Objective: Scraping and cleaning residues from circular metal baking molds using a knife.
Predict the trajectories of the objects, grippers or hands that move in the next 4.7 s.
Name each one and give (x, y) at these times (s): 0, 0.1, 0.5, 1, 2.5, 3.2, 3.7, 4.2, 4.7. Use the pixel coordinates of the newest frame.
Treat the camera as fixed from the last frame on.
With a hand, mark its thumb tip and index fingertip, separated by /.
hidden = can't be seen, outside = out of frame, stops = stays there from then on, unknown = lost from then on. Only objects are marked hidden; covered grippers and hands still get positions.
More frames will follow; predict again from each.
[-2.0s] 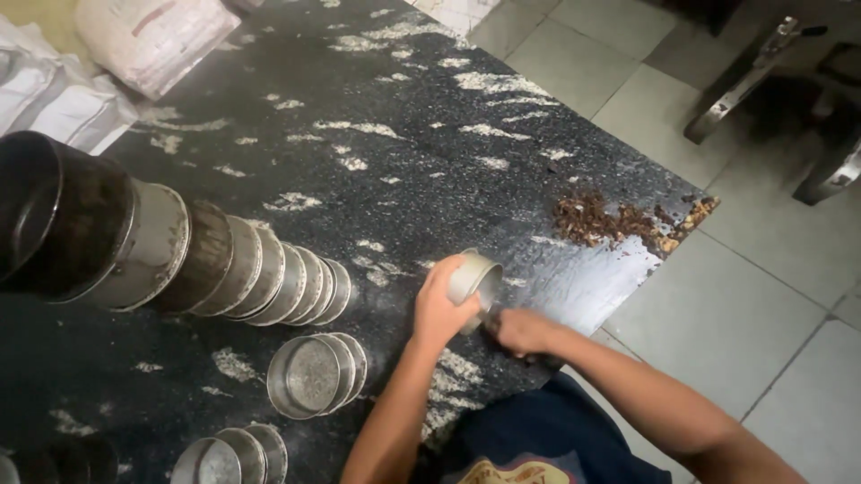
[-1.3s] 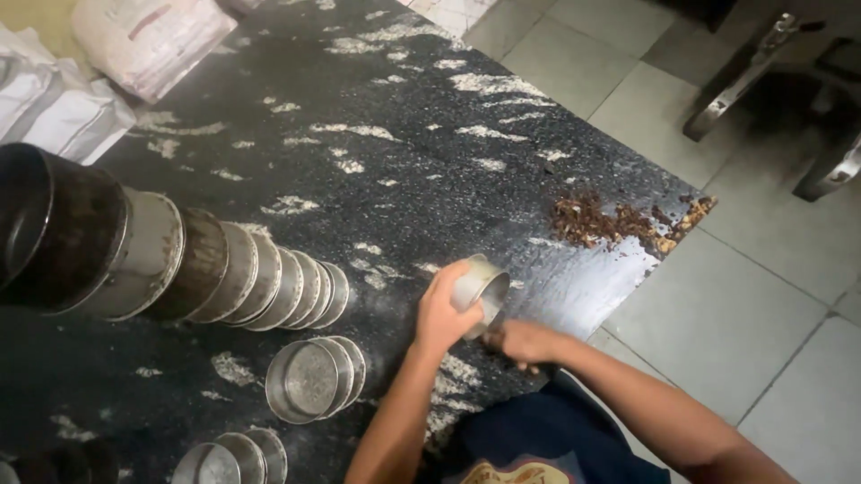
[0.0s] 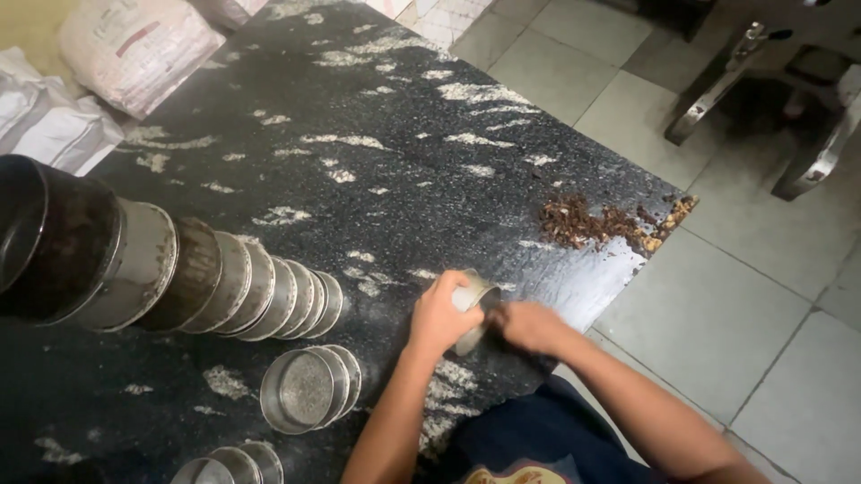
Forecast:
small round metal baking mold: (474, 308) (477, 297) (479, 298) (483, 291) (465, 289) (461, 259) (452, 268) (454, 287) (493, 295)
knife with black handle: (494, 313) (500, 304) (502, 308) (497, 326) (485, 328) (494, 336) (535, 302) (539, 294) (495, 323)
left hand: (476, 307)/(463, 281) (478, 304)/(463, 272) (480, 303)/(466, 273) (479, 311)/(470, 272) (450, 279)/(432, 265) (466, 285)/(441, 256) (456, 284)/(428, 252) (472, 334)/(483, 302) (468, 315)/(452, 280)
right hand: (491, 317)/(498, 321) (499, 314)/(509, 319) (504, 315)/(514, 321) (501, 332)/(506, 340) (506, 366)/(489, 320) (498, 357)/(488, 334) (534, 313)/(536, 289) (537, 306)/(537, 317) (501, 344)/(490, 308)

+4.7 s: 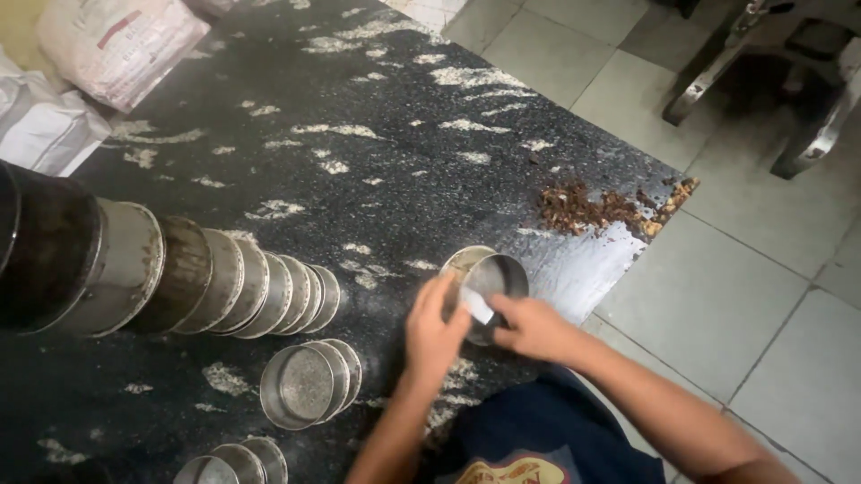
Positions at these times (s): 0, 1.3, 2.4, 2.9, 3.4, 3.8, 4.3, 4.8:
small round metal baking mold: (487, 286) (483, 325) (493, 302) (495, 304) (496, 312) (492, 310) (483, 314) (480, 321)
knife with black handle: (490, 315) (491, 354) (528, 326) (513, 327) (501, 346) (507, 329) (491, 347) (488, 351)
left hand: (462, 307)/(445, 272) (480, 321)/(467, 276) (484, 325)/(470, 291) (484, 323)/(471, 286) (482, 322)/(473, 289) (482, 325)/(469, 286) stops
right hand: (496, 335)/(484, 300) (499, 370)/(470, 329) (523, 331)/(509, 290) (514, 344)/(506, 297) (505, 364)/(481, 317) (508, 348)/(501, 300) (493, 365)/(477, 315) (495, 369)/(471, 322)

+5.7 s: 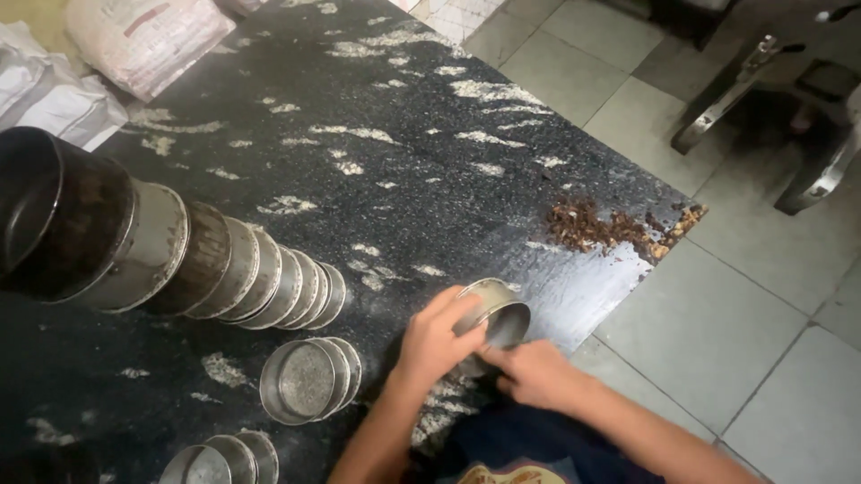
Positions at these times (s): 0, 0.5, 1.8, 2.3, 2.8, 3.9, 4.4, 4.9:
small round metal baking mold: (492, 317) (465, 290) (490, 325) (483, 316) (483, 303) (490, 298) (498, 307) (488, 306)
knife with black handle: (487, 363) (511, 337) (487, 368) (501, 351) (514, 335) (523, 336) (494, 348) (513, 340)
left hand: (482, 324)/(477, 295) (451, 283)/(435, 254) (486, 337)/(481, 292) (482, 336)/(467, 284) (479, 337)/(460, 300) (481, 332)/(467, 287) (486, 328)/(479, 286) (481, 324)/(470, 276)
right hand: (501, 384)/(475, 346) (505, 357)/(513, 347) (482, 364)/(479, 365) (501, 335)/(496, 347) (506, 311)/(498, 298) (515, 310)/(502, 300) (488, 345)/(483, 335) (510, 324)/(504, 337)

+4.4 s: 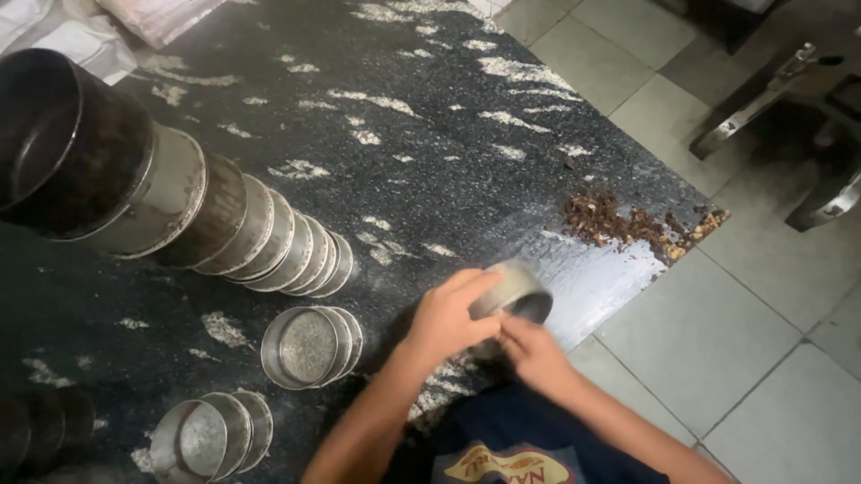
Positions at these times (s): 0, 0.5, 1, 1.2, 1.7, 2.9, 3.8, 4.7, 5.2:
small round metal baking mold: (513, 297) (504, 295) (516, 282) (515, 296) (477, 254) (487, 255) (463, 234) (464, 240) (490, 265)
knife with black handle: (502, 337) (521, 331) (537, 326) (525, 322) (495, 312) (487, 306) (536, 258) (508, 292) (502, 307)
left hand: (498, 317)/(495, 273) (494, 312)/(488, 262) (499, 313)/(488, 268) (504, 317)/(512, 281) (470, 255)/(455, 221) (474, 291)/(456, 239) (464, 275)/(434, 227) (448, 274)/(415, 232) (471, 291)/(467, 249)
right hand: (497, 333)/(492, 323) (518, 315)/(510, 327) (532, 293)/(522, 280) (509, 349)/(504, 334) (524, 354)/(497, 304) (497, 304)/(497, 280) (552, 297)/(540, 251) (509, 313)/(501, 307) (513, 337)/(497, 304)

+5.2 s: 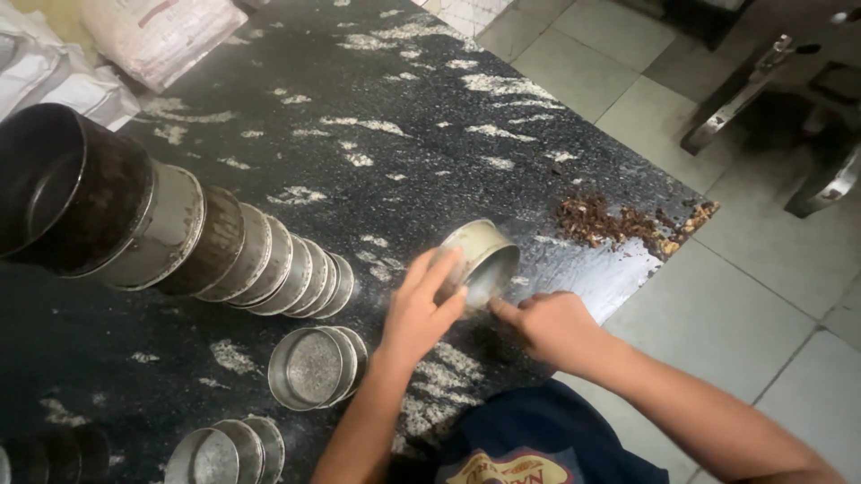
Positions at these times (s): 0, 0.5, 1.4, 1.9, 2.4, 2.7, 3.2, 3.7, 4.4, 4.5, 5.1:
small round metal baking mold: (479, 265) (459, 255) (417, 311) (436, 328) (460, 355) (432, 350) (445, 361) (444, 366) (448, 362) (446, 364) (477, 394)
knife with black handle: (496, 307) (507, 315) (531, 286) (502, 278) (528, 258) (516, 304) (499, 284) (509, 282) (510, 289) (490, 312) (562, 268)
left hand: (462, 292)/(455, 251) (450, 281)/(430, 239) (392, 263)/(428, 232) (422, 265)/(452, 245) (473, 290)/(485, 262) (468, 282)/(470, 234) (464, 283)/(476, 259) (462, 296)/(469, 251) (473, 293)/(469, 250) (471, 289)/(477, 258) (493, 321)/(500, 277)
right hand: (509, 335)/(492, 303) (516, 326)/(513, 334) (536, 309)/(532, 301) (514, 307)/(522, 308) (540, 267)/(545, 280) (524, 306)/(525, 320) (506, 296)/(519, 294) (529, 301)/(528, 308) (523, 304)/(519, 306) (508, 325)/(500, 328) (578, 275)/(565, 302)

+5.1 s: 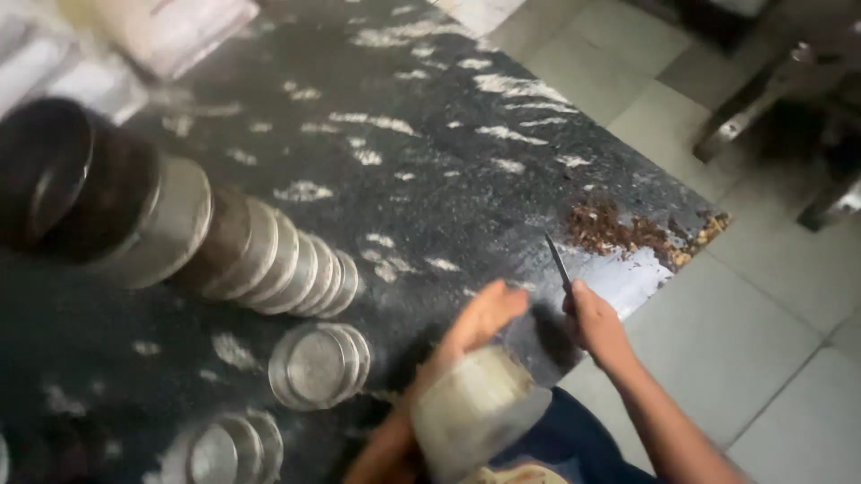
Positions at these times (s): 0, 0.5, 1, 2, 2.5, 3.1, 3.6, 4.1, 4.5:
small round metal baking mold: (478, 407) (442, 373) (436, 387) (441, 346) (446, 346) (408, 354) (423, 348) (431, 338) (470, 304)
knife with black handle: (564, 276) (506, 308) (503, 332) (533, 269) (545, 282) (653, 282) (660, 332) (643, 305) (685, 323)
left hand: (494, 333)/(501, 288) (483, 300)/(483, 263) (469, 298)/(474, 264) (471, 328)/(487, 322) (499, 306)/(515, 305) (455, 260)/(469, 261) (475, 271)/(490, 271) (445, 264)/(462, 262) (430, 278)/(441, 270)
right hand: (580, 283)/(567, 310) (508, 330)/(522, 325) (506, 346)/(516, 338) (547, 285)/(549, 312) (545, 303)/(550, 309) (661, 285)/(653, 313) (652, 334)/(654, 360) (648, 307)/(644, 335) (686, 317)/(668, 338)

